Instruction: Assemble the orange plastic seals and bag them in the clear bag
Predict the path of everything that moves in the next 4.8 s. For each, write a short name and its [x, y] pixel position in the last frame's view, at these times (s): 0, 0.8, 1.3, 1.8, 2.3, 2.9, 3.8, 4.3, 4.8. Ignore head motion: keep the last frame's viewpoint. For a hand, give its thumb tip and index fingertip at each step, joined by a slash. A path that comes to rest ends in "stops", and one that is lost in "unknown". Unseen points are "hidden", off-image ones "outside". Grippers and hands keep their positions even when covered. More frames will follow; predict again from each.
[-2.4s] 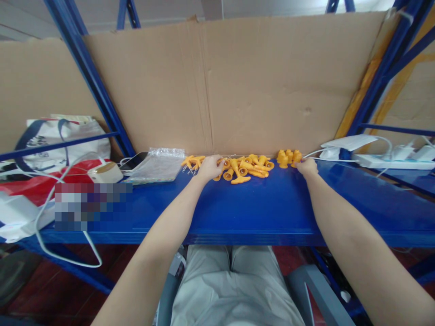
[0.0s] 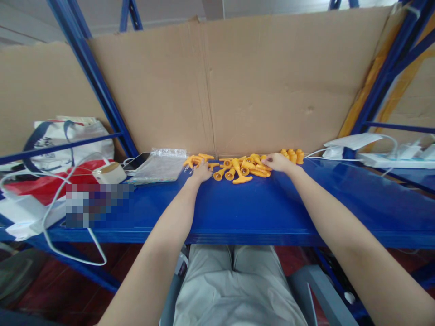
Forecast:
orange T-handle corkscrew: hidden [262, 155] [238, 158] [231, 160] [227, 164] [227, 164] [214, 153] [208, 153] [204, 159]
orange plastic sleeve: hidden [260, 139] [248, 143] [245, 152] [243, 162] [243, 162] [285, 160] [302, 159] [301, 159]
left hand: [210, 168]/[210, 163] [214, 157]/[218, 155] [238, 163]/[239, 159] [227, 162]/[234, 158] [232, 167]/[234, 167] [235, 164]/[234, 166] [215, 154]/[215, 154] [209, 159]/[212, 155] [211, 167]/[210, 164]
right hand: [263, 161]/[264, 166] [255, 154]/[257, 151] [234, 153]/[237, 150] [239, 152]/[242, 152] [243, 167]/[239, 163] [241, 163]/[239, 161] unknown

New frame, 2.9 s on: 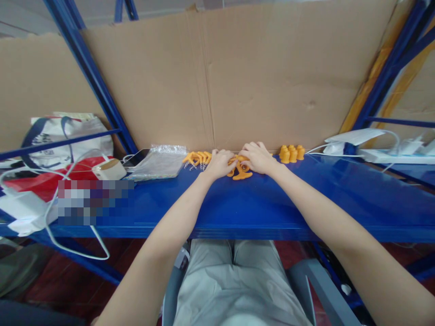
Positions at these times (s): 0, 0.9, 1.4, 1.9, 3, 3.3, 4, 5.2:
orange T-handle corkscrew: [228, 160] [214, 149] [208, 149] [204, 155] hidden hidden hidden hidden
orange plastic sleeve: [244, 158] [286, 156] [302, 155] stops
orange T-handle corkscrew: hidden hidden hidden hidden hidden [212, 158] [216, 149] [221, 152]
orange plastic sleeve: [219, 171] [219, 171] [219, 171] [219, 171] [219, 158] [223, 147] hidden [244, 154]
left hand: [235, 160]/[235, 162] [215, 150]/[215, 151] [209, 155]/[212, 151] [211, 163]/[210, 160] [221, 159]/[218, 154] [223, 150]/[222, 144] [232, 157]/[244, 138] [233, 157]/[235, 159]

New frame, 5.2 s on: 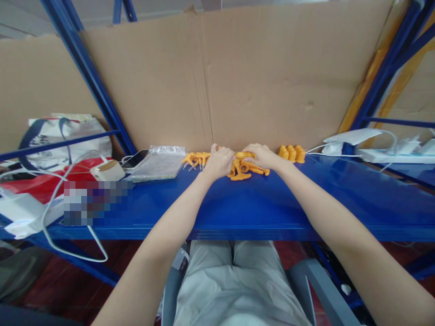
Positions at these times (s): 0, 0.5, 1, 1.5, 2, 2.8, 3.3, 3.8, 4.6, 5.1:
orange T-handle corkscrew: [220, 153] [224, 157] [227, 158] [224, 160] [228, 159] [228, 159] [226, 162] [224, 162] [211, 151] [209, 148]
orange plastic sleeve: [243, 155] [243, 157] [241, 155] [239, 154] [242, 156] [240, 156] [240, 154] [238, 154] [290, 160] [288, 160]
left hand: [232, 157]/[234, 159] [234, 159]/[237, 160] [237, 157]/[236, 159] [237, 154]/[233, 159] [236, 160]/[236, 162] [238, 158]/[233, 162] [237, 154]/[239, 156] [234, 152]/[235, 153] [215, 145]/[212, 148] [211, 151]/[212, 149]
right hand: [244, 158]/[240, 154] [242, 159]/[238, 156] [242, 154]/[239, 155] [242, 152]/[233, 152] [245, 157]/[238, 156] [243, 154]/[236, 156] [245, 150]/[238, 152] [242, 154]/[236, 150] [285, 157]/[295, 152] [284, 157]/[290, 154]

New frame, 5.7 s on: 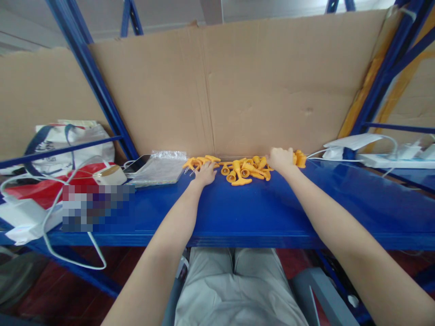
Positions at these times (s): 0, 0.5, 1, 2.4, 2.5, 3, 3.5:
orange T-handle corkscrew: hidden hidden hidden [222, 156] [225, 161] [230, 164] [230, 166]
left hand: [215, 170]/[217, 162] [218, 173]/[216, 166] [214, 171]/[214, 165] [230, 163]/[234, 163] [230, 164]/[235, 165] [238, 162]/[237, 167] [236, 165]/[235, 169]
right hand: [268, 155]/[270, 155] [233, 162]/[236, 161] [220, 168]/[226, 166] [241, 163]/[241, 159] [242, 165]/[241, 161] [248, 155]/[243, 155] [244, 162]/[240, 162]

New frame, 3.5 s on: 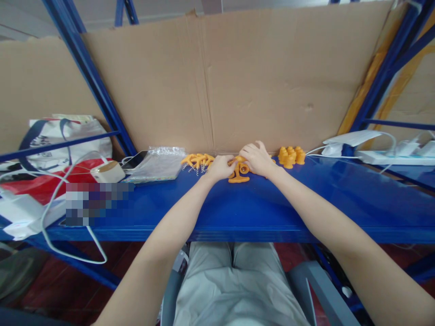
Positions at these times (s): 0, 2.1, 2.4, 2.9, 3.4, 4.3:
orange T-handle corkscrew: [229, 162] [210, 155] [209, 159] hidden hidden hidden
orange plastic sleeve: [242, 158] [298, 159] stops
orange plastic sleeve: hidden [230, 172] [230, 172] [230, 172] [231, 171] [242, 156]
left hand: [235, 161]/[234, 165] [214, 161]/[214, 156] [218, 167]/[215, 161] [215, 168]/[223, 170] [216, 171]/[219, 164] [220, 163]/[221, 152]
right hand: [244, 159]/[239, 158] [291, 160]/[291, 156] [261, 156]/[261, 155] [230, 171]/[227, 165] [229, 172]/[231, 170] [243, 153]/[239, 156]

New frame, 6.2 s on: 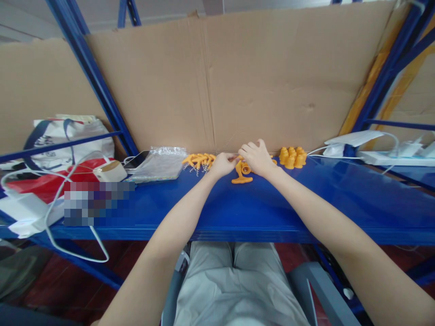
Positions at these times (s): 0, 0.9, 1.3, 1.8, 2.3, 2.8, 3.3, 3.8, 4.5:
orange T-handle corkscrew: [231, 160] [233, 158] [217, 153] [214, 154] [216, 151] [213, 158] hidden hidden hidden
orange plastic sleeve: [243, 157] [251, 151] [317, 138] [312, 151] [308, 162] stops
orange corkscrew with sleeve: hidden hidden hidden hidden hidden [262, 168] [269, 170] [273, 167] [234, 149]
left hand: [239, 159]/[240, 161] [237, 158]/[237, 162] [217, 153]/[219, 155] [213, 156]/[218, 155] [213, 158]/[220, 155] [222, 172]/[223, 165] [221, 169]/[224, 165] [224, 165]/[229, 159] [231, 154]/[237, 149]
right hand: [243, 155]/[238, 156] [253, 149]/[246, 150] [309, 141]/[314, 138] unknown

